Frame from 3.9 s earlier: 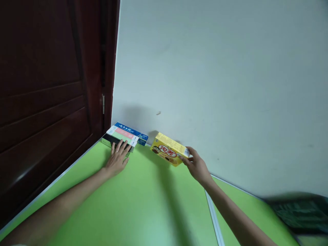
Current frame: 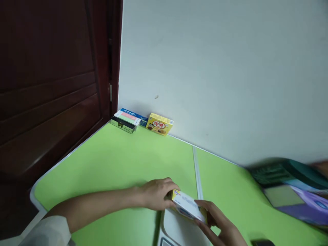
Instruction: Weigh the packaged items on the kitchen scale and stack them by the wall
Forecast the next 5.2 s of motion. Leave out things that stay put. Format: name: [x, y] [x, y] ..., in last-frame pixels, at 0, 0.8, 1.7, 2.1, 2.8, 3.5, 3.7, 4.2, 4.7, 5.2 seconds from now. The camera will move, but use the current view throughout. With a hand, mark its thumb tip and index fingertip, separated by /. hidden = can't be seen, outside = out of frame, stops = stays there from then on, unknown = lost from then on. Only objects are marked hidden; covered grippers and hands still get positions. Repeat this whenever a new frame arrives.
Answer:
small yellow and white box: [189, 206] [147, 124] stops
small blue and white box: outside outside outside outside outside outside [206, 227] [200, 224] [154, 136] [146, 126]
left hand: [176, 209]/[181, 191] [146, 138]/[148, 129] [175, 190]/[178, 190] outside outside outside/[257, 238] [195, 230]/[200, 217] [186, 230]/[188, 208] [151, 154]/[149, 137] [149, 143]/[147, 128]
right hand: [196, 215]/[192, 203] [152, 128]/[151, 124] [184, 191]/[175, 183] outside outside outside outside/[230, 240] [213, 238]/[204, 222] [158, 138]/[158, 135] [151, 130]/[151, 127]

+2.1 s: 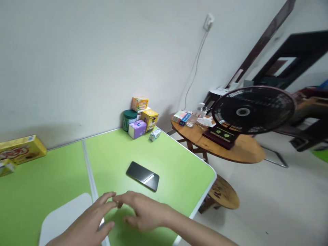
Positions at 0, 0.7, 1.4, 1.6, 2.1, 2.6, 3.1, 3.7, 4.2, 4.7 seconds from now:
small blue and white box: [155, 135] [157, 133] [110, 189] [80, 219] [70, 227] [9, 180] outside outside stops
left hand: [111, 223]/[119, 205] [158, 137]/[154, 131] [97, 203]/[101, 188] outside/[67, 222] outside/[60, 225] [11, 210]/outside [17, 191]/outside [23, 219]/[35, 206] [131, 206]/[127, 217] [137, 134]/[136, 125]
right hand: [126, 221]/[112, 207] [163, 136]/[162, 129] [123, 193]/[121, 182] [94, 222]/[91, 208] [79, 226]/[78, 216] [9, 182]/[15, 175] [7, 174]/[6, 171] [32, 213]/[23, 214] [134, 206]/[130, 214] [146, 133]/[142, 125]

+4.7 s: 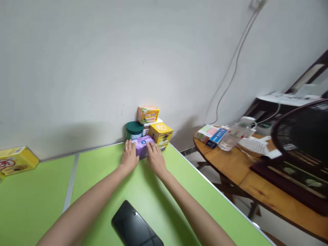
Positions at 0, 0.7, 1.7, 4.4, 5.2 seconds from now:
purple tissue pack: [143, 146] [105, 215] outside [4, 175] [4, 175]
black smartphone: [136, 227] [136, 227] [136, 227] outside outside
left hand: [137, 156]/[137, 143] outside/[70, 223] outside unknown
right hand: [151, 156]/[146, 144] [117, 237]/[120, 187] outside outside outside

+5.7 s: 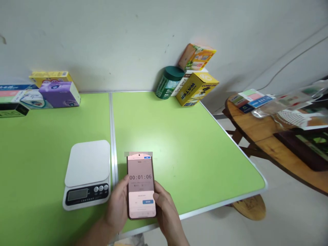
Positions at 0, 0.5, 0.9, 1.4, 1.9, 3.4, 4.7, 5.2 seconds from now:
black smartphone: [141, 186] [141, 187] [141, 188] [143, 192] [143, 196] [144, 194] stops
left hand: [130, 174]/[141, 172] [131, 177]/[141, 173] [133, 177]/[144, 173] [133, 179]/[145, 179] stops
right hand: [151, 191]/[141, 177] [147, 203]/[141, 180] [150, 202]/[142, 182] [154, 179]/[154, 190] [152, 177]/[145, 177] [156, 191]/[152, 174] [145, 193]/[147, 170] [145, 193]/[147, 171]

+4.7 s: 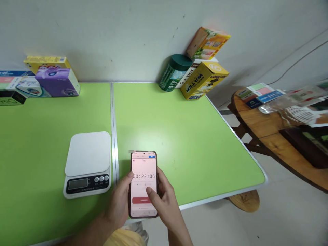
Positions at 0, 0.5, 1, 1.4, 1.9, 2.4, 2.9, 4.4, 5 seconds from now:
black smartphone: [143, 184] [143, 185] [143, 186] [143, 185] [144, 186] [141, 183] [142, 184] [142, 192] [142, 192]
left hand: [134, 171]/[147, 170] [134, 172]/[146, 170] [135, 173]/[146, 169] [134, 173]/[146, 171] [134, 173]/[146, 171] [131, 170]/[144, 168] [134, 176]/[140, 166] [135, 180]/[143, 172] [136, 182]/[142, 171]
right hand: [147, 184]/[149, 162] [146, 185]/[148, 163] [145, 184]/[147, 164] [151, 185]/[149, 164] [152, 187]/[150, 165] [148, 195]/[151, 164] [156, 180]/[152, 167] [152, 177]/[148, 161] [151, 177]/[148, 162]

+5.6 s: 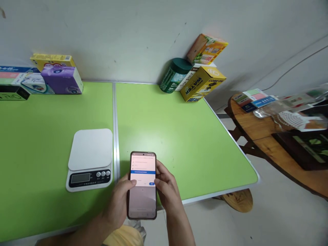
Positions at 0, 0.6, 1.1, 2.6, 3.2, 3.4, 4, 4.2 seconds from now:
black smartphone: [142, 185] [142, 185] [141, 184] [141, 183] [139, 182] [137, 180] [130, 180] [129, 180]
left hand: [137, 178]/[144, 166] [136, 178]/[142, 166] [135, 177]/[141, 166] [135, 179]/[140, 165] [133, 177]/[138, 163] [129, 173]/[135, 161] [119, 168]/[132, 164] [118, 167]/[131, 163]
right hand: [153, 178]/[148, 156] [153, 183]/[150, 157] [152, 181]/[148, 156] [149, 183]/[149, 158] [148, 190]/[152, 164] [149, 195]/[152, 171] [141, 196]/[145, 174] [140, 196]/[144, 174]

